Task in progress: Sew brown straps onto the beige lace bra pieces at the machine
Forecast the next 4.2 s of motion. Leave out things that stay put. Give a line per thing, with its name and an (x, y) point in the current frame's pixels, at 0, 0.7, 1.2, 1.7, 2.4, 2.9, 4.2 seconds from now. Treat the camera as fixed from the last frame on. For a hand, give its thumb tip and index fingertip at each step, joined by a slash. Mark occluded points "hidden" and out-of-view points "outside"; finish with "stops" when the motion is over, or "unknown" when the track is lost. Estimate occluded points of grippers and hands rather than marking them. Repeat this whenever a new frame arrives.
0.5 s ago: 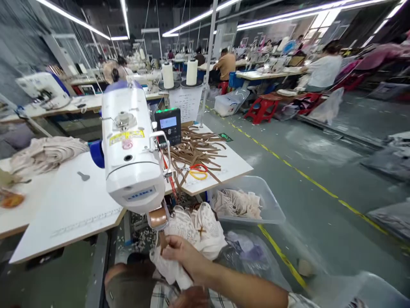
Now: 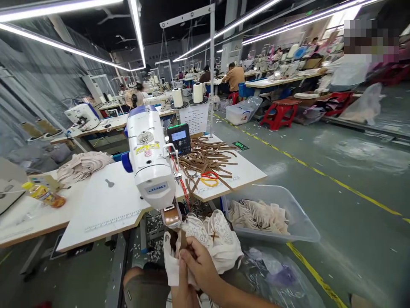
beige lace bra piece: (174, 262) (177, 266) (172, 256) (174, 256) (173, 258) (172, 257) (178, 249)
brown strap: (182, 240) (183, 242) (187, 246) (187, 248) (185, 255) (184, 255) (190, 250)
left hand: (179, 256)/(183, 240) (161, 249)/(164, 258) (190, 261)/(185, 245) (183, 257)/(184, 248) (173, 250)/(175, 259) (177, 251)/(179, 251) (184, 249)/(183, 251)
right hand: (182, 249)/(182, 252) (193, 246)/(192, 244) (186, 253)/(186, 252) (191, 253)/(195, 250) (193, 249)/(190, 251) (182, 248)/(183, 250) (192, 248)/(191, 249)

